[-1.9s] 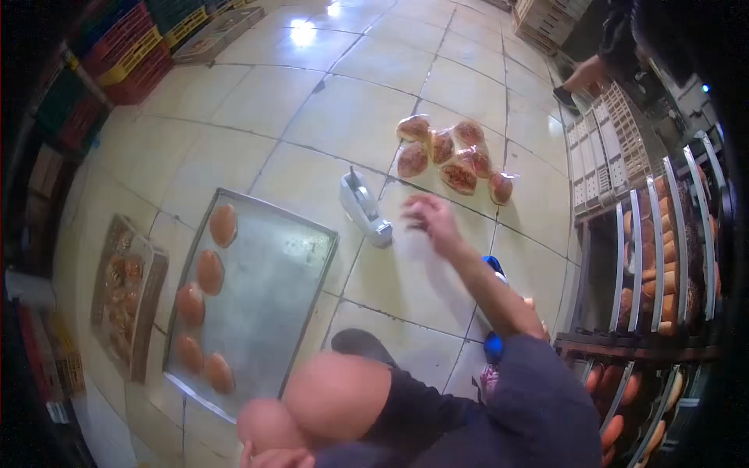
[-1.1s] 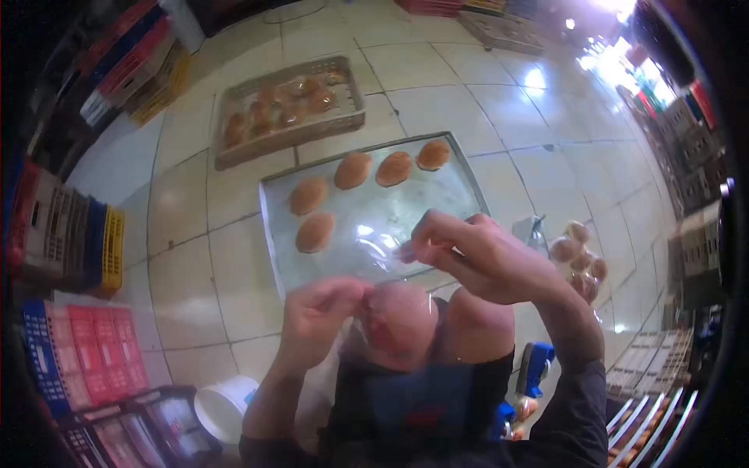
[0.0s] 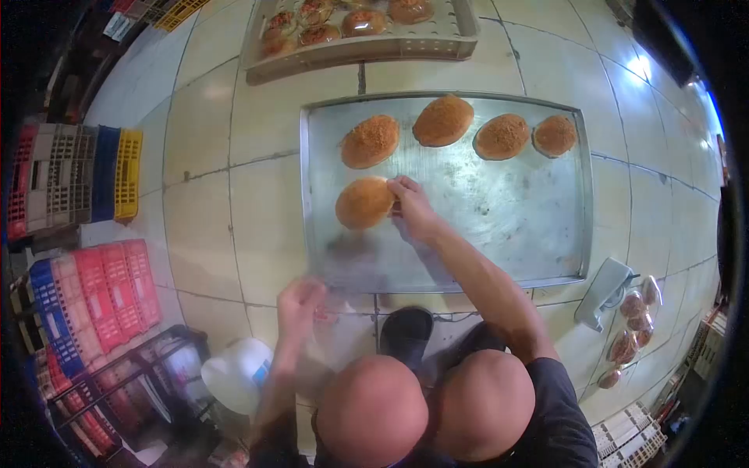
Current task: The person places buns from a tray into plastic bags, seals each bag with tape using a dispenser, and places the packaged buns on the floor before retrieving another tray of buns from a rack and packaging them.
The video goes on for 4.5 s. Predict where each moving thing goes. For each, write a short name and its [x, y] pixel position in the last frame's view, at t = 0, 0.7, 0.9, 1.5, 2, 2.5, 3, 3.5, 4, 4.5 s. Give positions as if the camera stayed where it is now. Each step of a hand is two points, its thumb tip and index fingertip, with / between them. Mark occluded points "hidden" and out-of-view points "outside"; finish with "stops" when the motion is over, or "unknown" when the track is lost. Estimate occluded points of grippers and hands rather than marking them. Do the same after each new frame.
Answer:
oval golden bun: [365, 202] [450, 209] [455, 219] [485, 237] [591, 350] [611, 420] [635, 401] [590, 325] [607, 319] [606, 327]
clear plastic bag: [339, 287] [417, 273] [435, 265] [472, 270] [589, 403] [628, 449] [655, 424] [606, 333] [620, 328] [615, 337]
left hand: [321, 291]/[319, 285] [408, 264]/[411, 247] [439, 244]/[431, 208] [440, 193]/[483, 205] [532, 213]/[572, 222] [618, 313]/[614, 318] [634, 307]/[616, 324] [565, 280]/[559, 279] [572, 294]/[569, 294] [584, 318]/[575, 322]
right hand: [394, 184]/[388, 188] [471, 162]/[463, 167] [472, 175]/[464, 180] [503, 185]/[496, 192] [613, 278]/[611, 260] [602, 305]/[592, 301] [594, 349]/[598, 346] [584, 300]/[584, 292] [585, 306]/[576, 306] [561, 319]/[559, 318]

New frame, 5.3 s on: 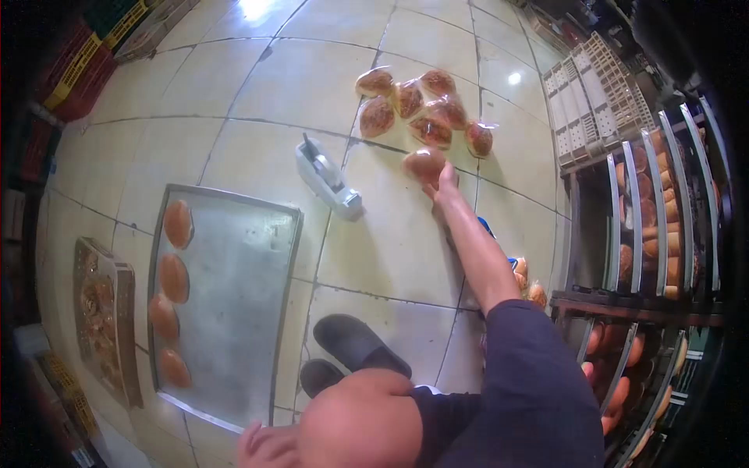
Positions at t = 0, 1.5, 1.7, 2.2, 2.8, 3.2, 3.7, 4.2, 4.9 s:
oval golden bun: [425, 164] hidden [439, 144] stops
oval golden bun: [178, 222] [178, 222] [178, 222] [195, 228] [206, 241] [213, 238] [213, 276] [220, 286] [205, 299]
clear plastic bag: [425, 164] hidden [439, 144] stops
clear plastic bag: hidden outside [205, 421] [223, 394] [234, 362] [246, 349] [246, 354] [239, 366] [215, 354]
left hand: outside/[335, 466] outside/[231, 467] [185, 410]/[183, 401] [201, 382]/[202, 381] [221, 354]/[221, 354] [229, 339]/[230, 339] [234, 339]/[231, 335] [219, 347]/[223, 321] [210, 330]/[188, 317]
right hand: [446, 160]/[434, 165] outside/[195, 451] [134, 241]/[138, 262] [193, 206]/[199, 214] [201, 215]/[204, 219] [214, 216]/[212, 223] [195, 242]/[192, 251] [190, 262]/[194, 274] [183, 271]/[185, 279]

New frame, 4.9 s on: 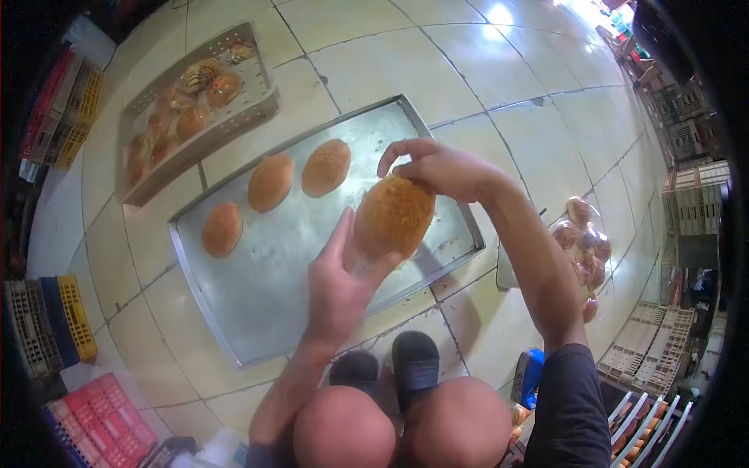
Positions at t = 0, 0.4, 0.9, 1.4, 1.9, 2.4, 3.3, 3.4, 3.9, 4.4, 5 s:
oval golden bun: [394, 219] [381, 226] [377, 235] [358, 235] [405, 356] [458, 447] [526, 385] [554, 377] [523, 305] [507, 281] [521, 298]
clear plastic bag: [357, 275] [356, 292] [341, 296] [347, 276] [396, 386] [455, 439] [535, 380] [568, 377] [540, 306] [512, 284] [528, 301]
left hand: [393, 255]/[356, 212] [328, 223]/[361, 214] [341, 242]/[379, 230] [286, 216]/[344, 191] [275, 217]/[338, 180] [284, 291]/[324, 267] [453, 266]/[468, 269] [486, 262]/[491, 266] [474, 270]/[472, 271] [464, 274]/[458, 282] [483, 293]/[481, 298]
right hand: [404, 175]/[389, 180] [388, 169]/[373, 176] [382, 175]/[369, 183] [432, 220]/[422, 194] [507, 203]/[506, 151] [527, 272]/[458, 246] [483, 335]/[478, 339] [494, 326]/[489, 330] [499, 273]/[501, 261] [525, 262]/[515, 266] [480, 294]/[483, 294]

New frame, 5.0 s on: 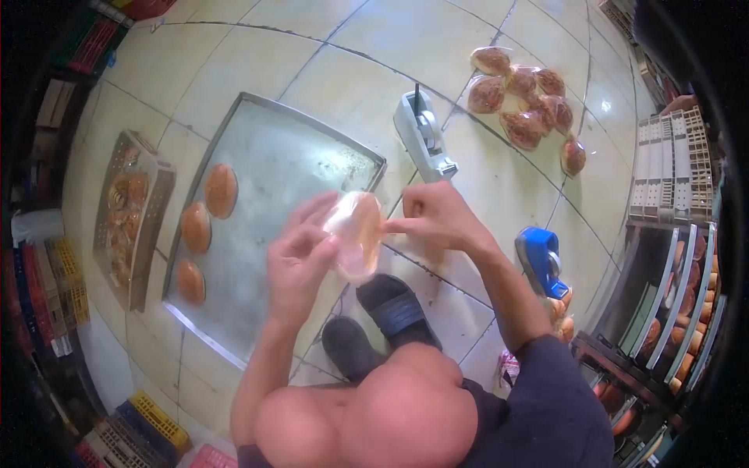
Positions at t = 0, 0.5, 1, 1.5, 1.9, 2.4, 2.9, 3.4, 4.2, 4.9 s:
oval golden bun: [356, 235] [482, 208] [545, 150] [554, 149] stops
oval golden bun: [221, 190] [221, 190] [221, 190] [221, 190] [221, 190] [221, 190] [221, 190] [222, 203] [227, 201] [205, 239]
clear plastic bag: [356, 238] [482, 208] [545, 150] [554, 149] stops
clear plastic bag: hidden hidden hidden hidden hidden [266, 464] [214, 335] [246, 297] [253, 287] [219, 282]
left hand: [339, 243]/[344, 247] [317, 237]/[328, 230] [299, 410]/[306, 396] [304, 459]/[299, 445] outside [250, 465]/[247, 449] [195, 323]/[196, 316] [236, 297]/[233, 293] [249, 287]/[241, 273] [214, 271]/[198, 257]
right hand: [388, 228]/[402, 223] [480, 202]/[461, 201] [538, 153]/[536, 155] [403, 457]/[381, 449] outside outside/[226, 450] [224, 158]/[229, 171] [225, 172]/[226, 181] [225, 162]/[227, 171] [209, 201]/[212, 201]

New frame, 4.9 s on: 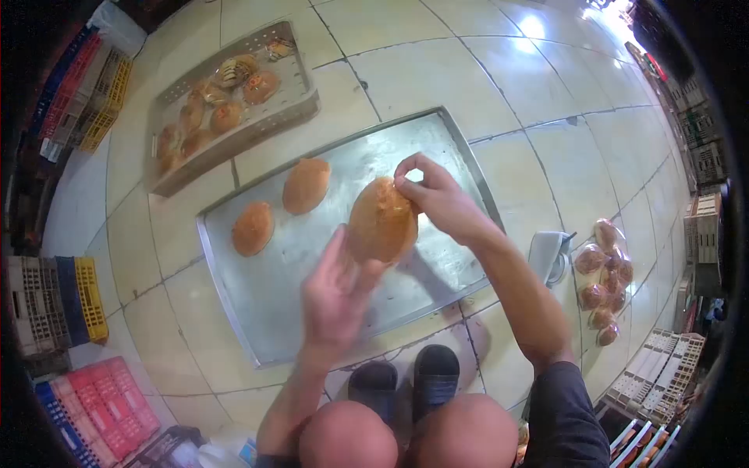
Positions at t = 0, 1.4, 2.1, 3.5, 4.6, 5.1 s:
oval golden bun: [383, 222] [509, 428] [541, 438] [555, 319] [576, 304] [586, 302]
clear plastic bag: [363, 275] [516, 449] [559, 446] [557, 327] [576, 304] [586, 302]
left hand: [380, 265]/[342, 226] [453, 348]/[465, 350] [511, 326]/[518, 332] [519, 325]/[512, 328] [367, 422]/[369, 409] unknown
right hand: [400, 186]/[397, 187] [529, 330]/[533, 323] [522, 398]/[534, 395] [549, 350]/[540, 360] [575, 307]/[567, 307] unknown

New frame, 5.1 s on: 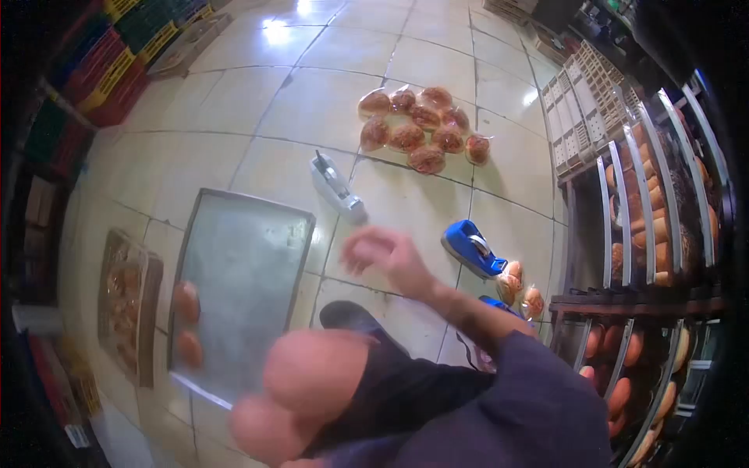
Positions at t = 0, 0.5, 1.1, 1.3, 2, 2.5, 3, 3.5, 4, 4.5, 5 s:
oval golden bun: [187, 302] [187, 302] [187, 302] [187, 302] [183, 309] [177, 305] [190, 325] [179, 341] [179, 379] [199, 405] [208, 373]
clear plastic bag: hidden outside outside [207, 393] [224, 370] [238, 354] [225, 342] [214, 353] [210, 379] [219, 380] [224, 356]

